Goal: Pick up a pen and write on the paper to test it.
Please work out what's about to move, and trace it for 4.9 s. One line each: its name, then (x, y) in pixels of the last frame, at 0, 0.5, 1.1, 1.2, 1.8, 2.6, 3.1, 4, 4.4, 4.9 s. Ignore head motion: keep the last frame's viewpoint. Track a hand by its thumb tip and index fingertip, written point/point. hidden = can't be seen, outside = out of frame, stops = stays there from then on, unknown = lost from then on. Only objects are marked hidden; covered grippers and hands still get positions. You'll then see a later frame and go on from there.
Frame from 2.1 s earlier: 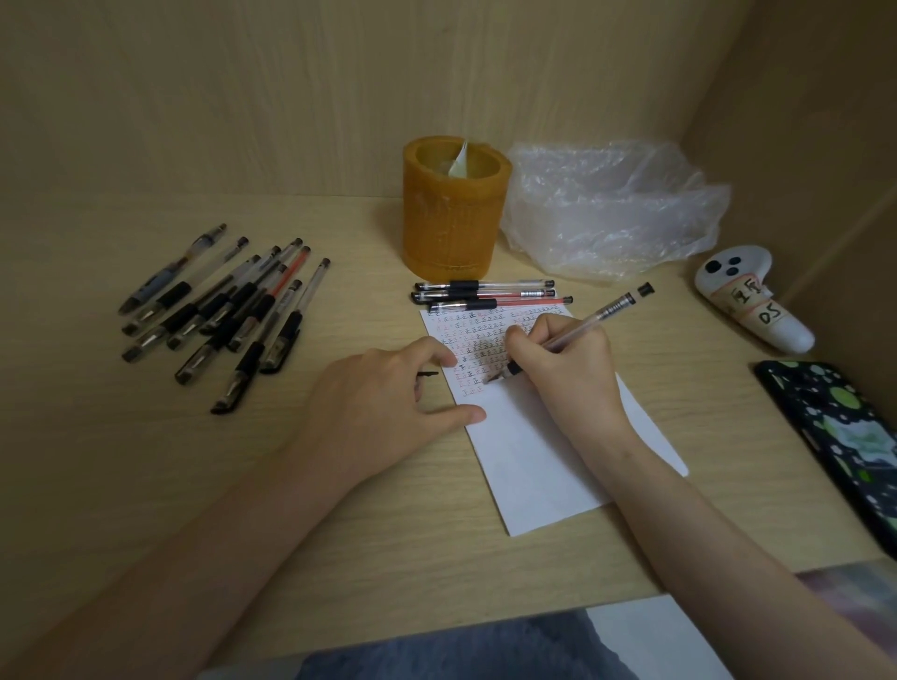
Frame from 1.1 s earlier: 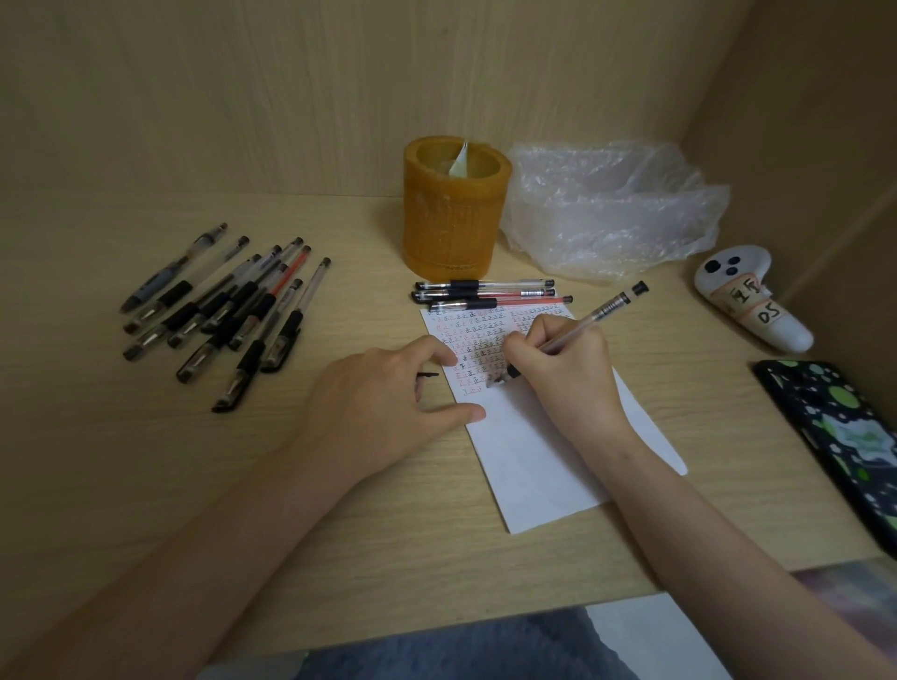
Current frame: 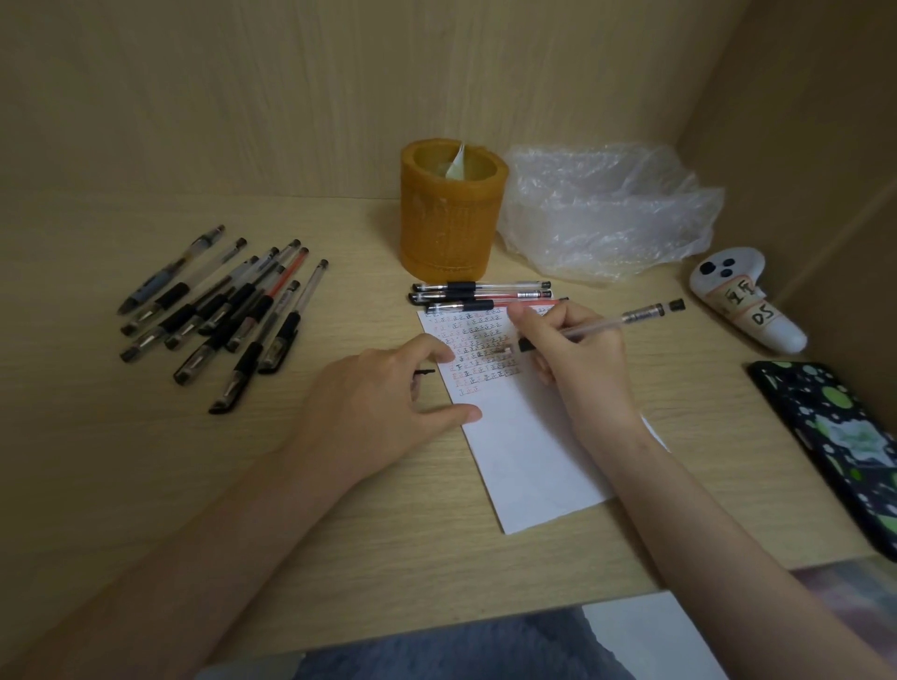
clear gel pen with black grip: (589, 328) (558, 315) (516, 326) (519, 326) (583, 239) hidden hidden hidden hidden hidden
clear gel pen with black grip: (294, 317) (294, 317) (294, 317) (294, 317) (294, 317) (294, 317) (325, 301) (478, 309) (488, 317) (562, 321)
left hand: (485, 409)/(457, 351) (456, 364)/(471, 297) (455, 352)/(469, 350) (462, 353)/(465, 363) (463, 337)/(467, 307) (379, 299)/(387, 285) (324, 327)/(333, 280) (452, 328)/(444, 323) (464, 340)/(457, 329) (489, 392)/(461, 349)
right hand: (512, 305)/(537, 347) (517, 292)/(524, 334) (491, 324)/(494, 328) (493, 322)/(496, 328) (537, 226)/(535, 258) (569, 181)/(552, 186) (490, 284)/(470, 290) (492, 284)/(465, 301) (500, 293)/(480, 312) (521, 295)/(503, 322)

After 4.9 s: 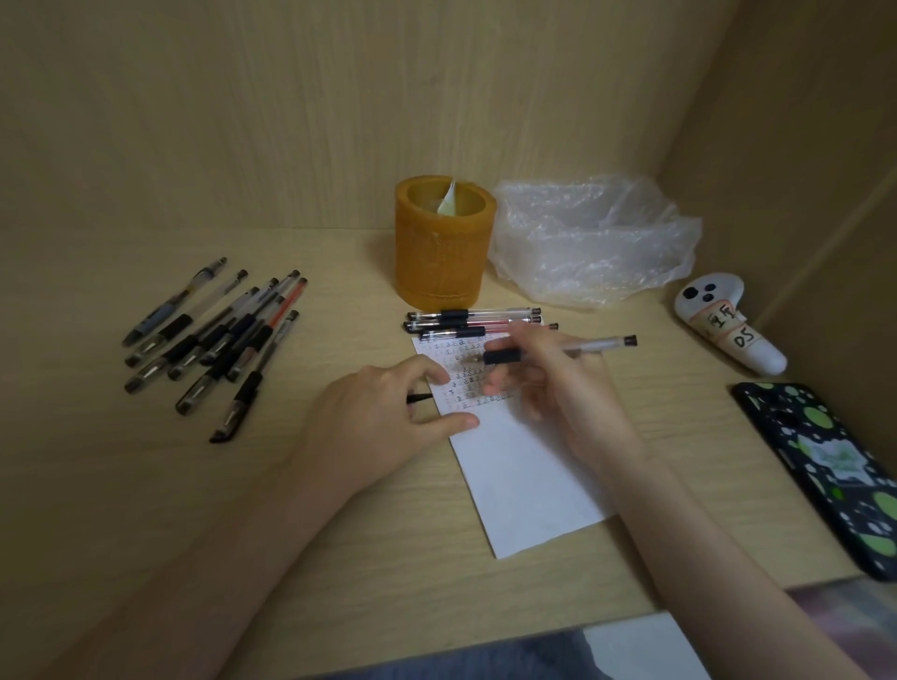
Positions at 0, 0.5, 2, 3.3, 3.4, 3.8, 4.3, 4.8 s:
clear gel pen with black grip: (547, 351) (548, 360) (550, 365) (510, 353) (512, 354) (508, 350) (567, 273) hidden
left hand: (480, 418)/(454, 376) (486, 429)/(453, 375) (484, 428)/(454, 375) (466, 387)/(471, 319) (465, 387)/(465, 348) (465, 383)/(465, 389) (451, 346)/(460, 329) (417, 347)/(430, 333)
right hand: (510, 323)/(493, 350) (493, 360)/(513, 392) (492, 363)/(511, 395) (475, 350)/(480, 358) (475, 355)/(481, 357) (470, 357)/(474, 357) (529, 258)/(506, 293) (584, 175)/(580, 180)

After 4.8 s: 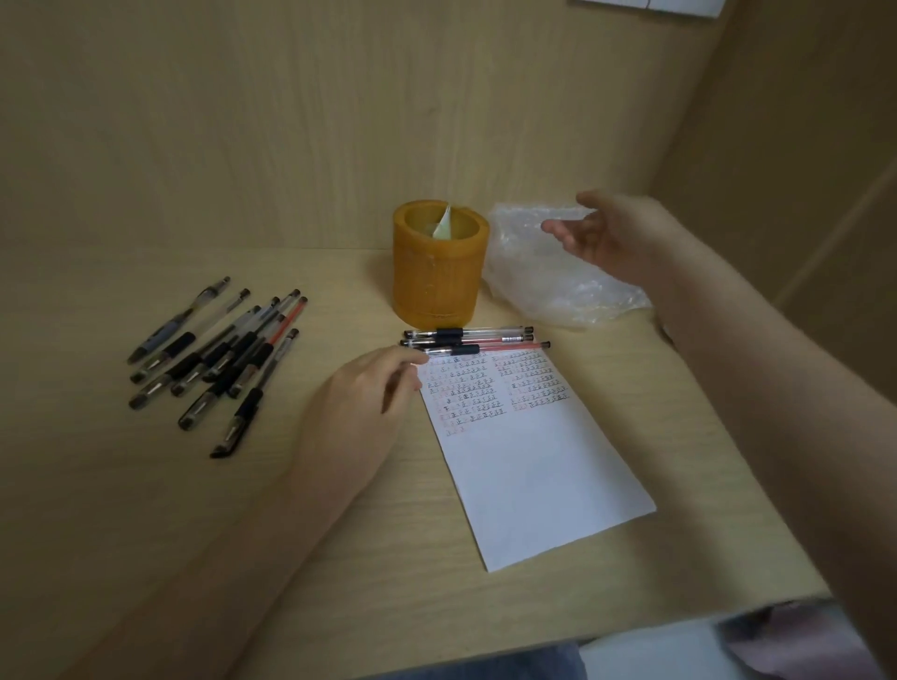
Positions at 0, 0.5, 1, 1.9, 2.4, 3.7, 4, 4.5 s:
black gel pen with barcode label: (256, 394) (256, 403) (406, 384) (482, 375) (518, 363) (533, 379) stops
left hand: (413, 364)/(426, 351) (323, 373)/(330, 338) (430, 375)/(423, 324) (457, 389)/(469, 382) (478, 420)/(455, 382) (479, 440)/(452, 396) stops
right hand: (572, 201)/(569, 205) (476, 338)/(454, 345) (433, 361)/(425, 373) (462, 361)/(474, 378) (496, 350)/(521, 369) (484, 378)/(502, 409) stops

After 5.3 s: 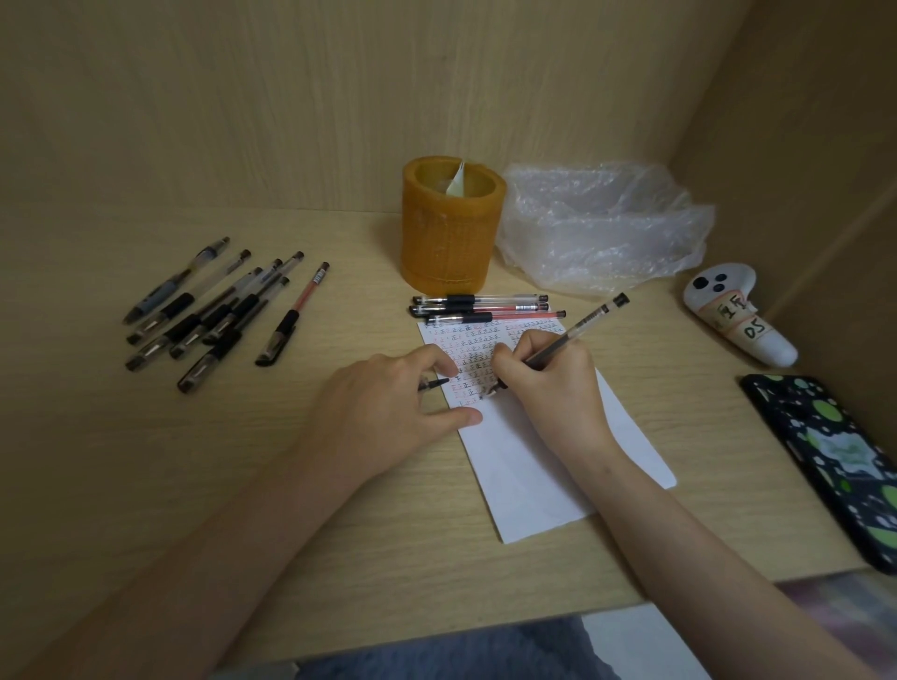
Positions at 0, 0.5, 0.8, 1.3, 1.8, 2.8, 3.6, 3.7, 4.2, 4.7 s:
black gel pen with barcode label: (555, 346) (555, 347) (561, 342) (584, 330) (556, 333) (503, 330) (493, 324) stops
red gel pen: (293, 314) (293, 314) (293, 314) (293, 314) (293, 314) (293, 314) (311, 317) (328, 322) (491, 332) (494, 333)
left hand: (489, 409)/(462, 365) (490, 410)/(462, 364) (490, 408)/(462, 363) (468, 367)/(462, 329) (460, 368)/(465, 297) (467, 352)/(463, 353) (321, 339)/(335, 301) (322, 340)/(336, 293) (459, 350)/(467, 305) (462, 351)/(473, 341)
right hand: (495, 348)/(513, 383) (495, 352)/(512, 383) (502, 353)/(525, 381) (540, 295)/(517, 319) (521, 304)/(547, 341) (487, 329)/(479, 342) (522, 319)/(488, 323) (521, 320)/(486, 323) (509, 318)/(482, 324) (509, 317)/(484, 325)

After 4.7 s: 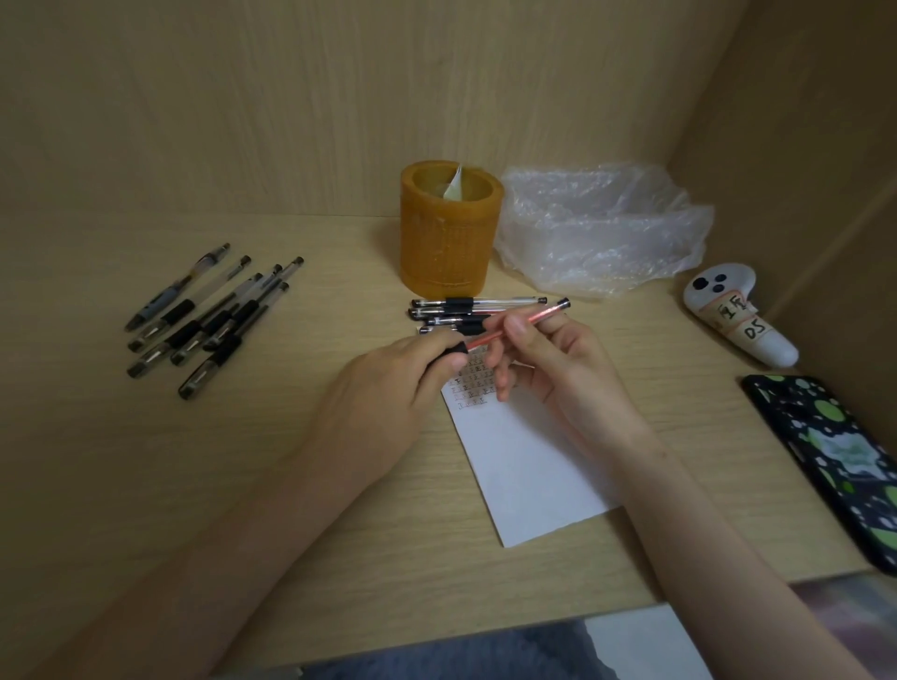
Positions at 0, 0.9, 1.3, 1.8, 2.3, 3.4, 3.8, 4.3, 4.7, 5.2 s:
red gel pen: (491, 336) (523, 354) (577, 339) (575, 344) (567, 349) (568, 351) (568, 350) (567, 351) (567, 349) (580, 344)
left hand: (460, 355)/(472, 344) (494, 387)/(470, 359) (494, 427)/(461, 366) stops
right hand: (506, 321)/(481, 328) (504, 326)/(502, 322) (509, 314)/(529, 351) (493, 333)/(526, 374) (504, 350)/(520, 383) (505, 359)/(526, 384) (507, 356)/(519, 383) (505, 356)/(526, 384) (506, 356)/(525, 385) (509, 342)/(529, 372)

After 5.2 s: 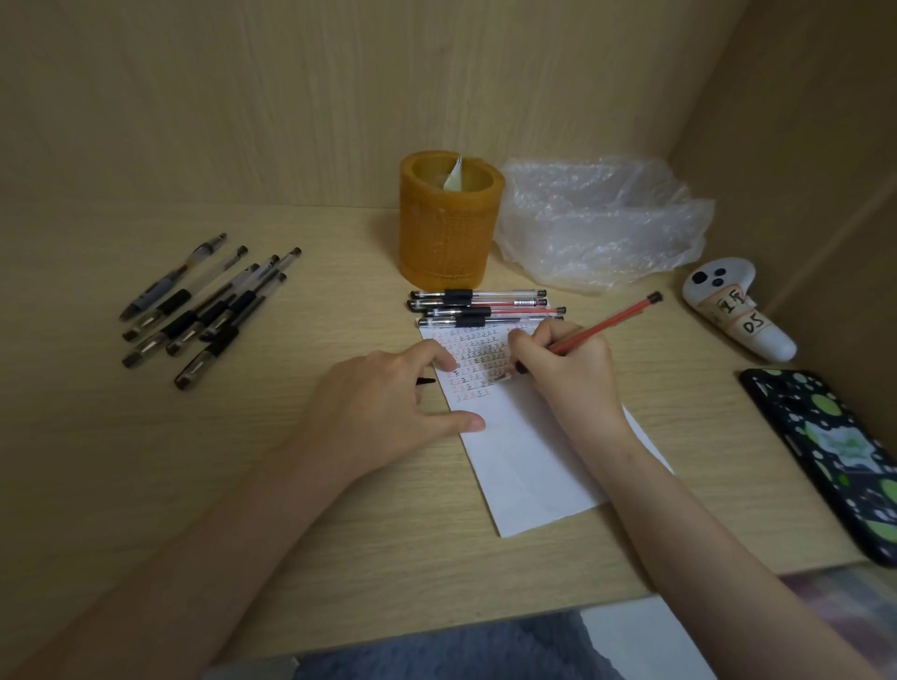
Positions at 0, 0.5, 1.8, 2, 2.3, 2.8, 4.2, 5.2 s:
red gel pen: (580, 336) (570, 316) (518, 332) (500, 325) (472, 325) (467, 336) stops
black gel pen: (230, 331) (230, 331) (230, 331) (230, 331) (230, 331) (230, 331) (494, 322) (568, 324)
left hand: (493, 417)/(461, 362) (448, 357)/(468, 297) (464, 360)/(466, 355) (456, 346)/(451, 331) (438, 337)/(424, 319) (296, 308)/(290, 278) (455, 344)/(464, 338) (484, 405)/(455, 359)
right hand: (508, 335)/(529, 364) (528, 295)/(519, 322) (485, 338)/(482, 340) (491, 314)/(477, 346) (542, 288)/(504, 332) (543, 298)/(513, 320) (533, 295)/(504, 299) (527, 300)/(513, 323)

